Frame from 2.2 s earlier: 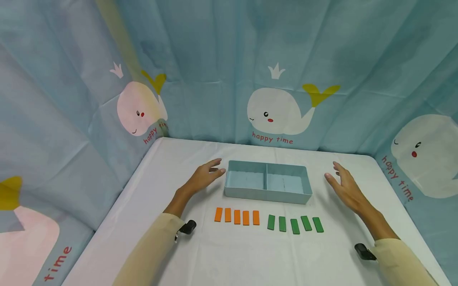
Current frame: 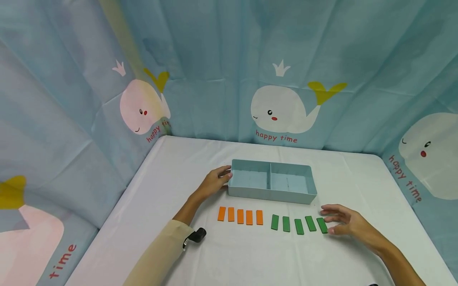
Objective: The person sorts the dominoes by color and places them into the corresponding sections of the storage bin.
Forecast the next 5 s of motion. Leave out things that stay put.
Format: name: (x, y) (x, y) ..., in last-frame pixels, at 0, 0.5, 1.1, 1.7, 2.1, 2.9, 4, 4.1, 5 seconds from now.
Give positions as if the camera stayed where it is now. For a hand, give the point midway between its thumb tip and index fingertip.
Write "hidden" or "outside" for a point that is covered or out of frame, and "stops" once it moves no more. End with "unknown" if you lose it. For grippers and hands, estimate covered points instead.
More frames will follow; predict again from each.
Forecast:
green domino: (323, 226) (323, 226) (322, 224) (320, 218) (316, 214) (305, 199) (288, 191) (286, 190) (273, 187)
right hand: (322, 220) (320, 224) (318, 222) (318, 218) (315, 213) (304, 200) (286, 191) (285, 190) (271, 187)

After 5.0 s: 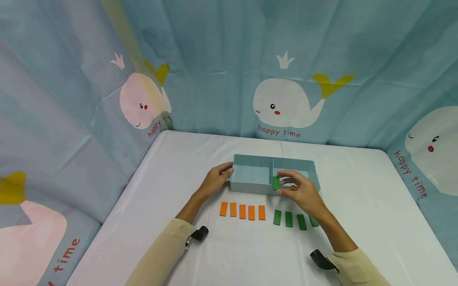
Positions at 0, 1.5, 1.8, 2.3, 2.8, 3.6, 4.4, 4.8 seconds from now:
green domino: (276, 184) (257, 175) (254, 173) (250, 170) (248, 169) (244, 168) (241, 169) (238, 171)
right hand: (274, 183) (254, 175) (250, 173) (247, 169) (244, 167) (239, 167) (236, 168) (234, 168)

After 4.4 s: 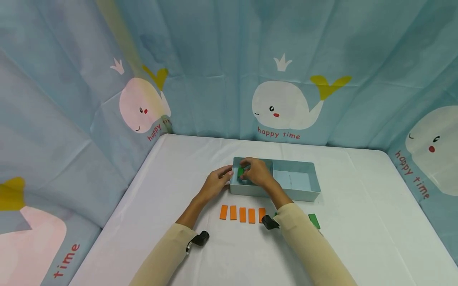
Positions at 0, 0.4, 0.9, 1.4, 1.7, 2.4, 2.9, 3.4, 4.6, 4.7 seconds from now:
right hand: (235, 171) (233, 171) (235, 170) (238, 170) (241, 170) (252, 176) (262, 184) (275, 192) (299, 203) (301, 204)

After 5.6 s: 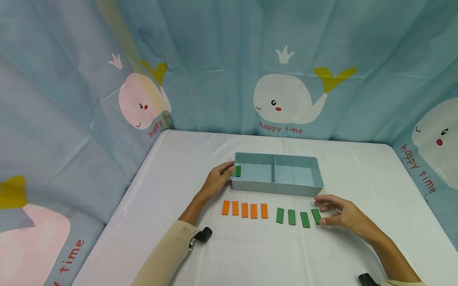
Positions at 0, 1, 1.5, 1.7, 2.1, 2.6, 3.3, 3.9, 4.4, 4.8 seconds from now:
green domino: (317, 216) (317, 216) (317, 216) (317, 216) (315, 215) (312, 213) (303, 210) (292, 203) (284, 195) (278, 188)
right hand: (314, 211) (313, 217) (312, 216) (312, 215) (311, 215) (309, 213) (300, 211) (290, 204) (281, 195) (276, 189)

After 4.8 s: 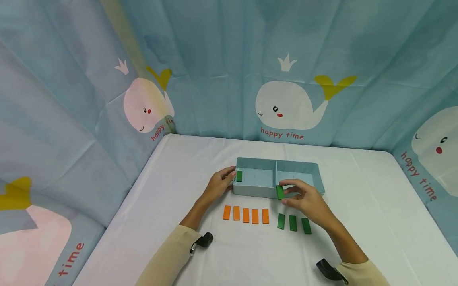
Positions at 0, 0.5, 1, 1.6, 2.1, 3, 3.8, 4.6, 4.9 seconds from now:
green domino: (280, 192) (272, 186) (265, 182) (258, 177) (256, 174) (249, 172) (246, 174) stops
right hand: (277, 194) (269, 187) (262, 183) (255, 178) (252, 174) (244, 172) (241, 173) (241, 171) (242, 168)

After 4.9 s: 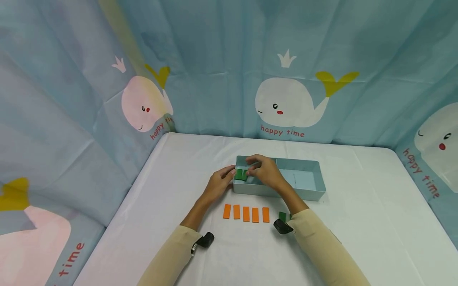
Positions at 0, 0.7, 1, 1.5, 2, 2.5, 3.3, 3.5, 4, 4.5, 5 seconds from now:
right hand: (242, 166) (247, 169) (252, 173) (263, 181) (272, 192) (282, 199) (292, 212) (294, 215) (299, 218) (301, 223) (301, 223)

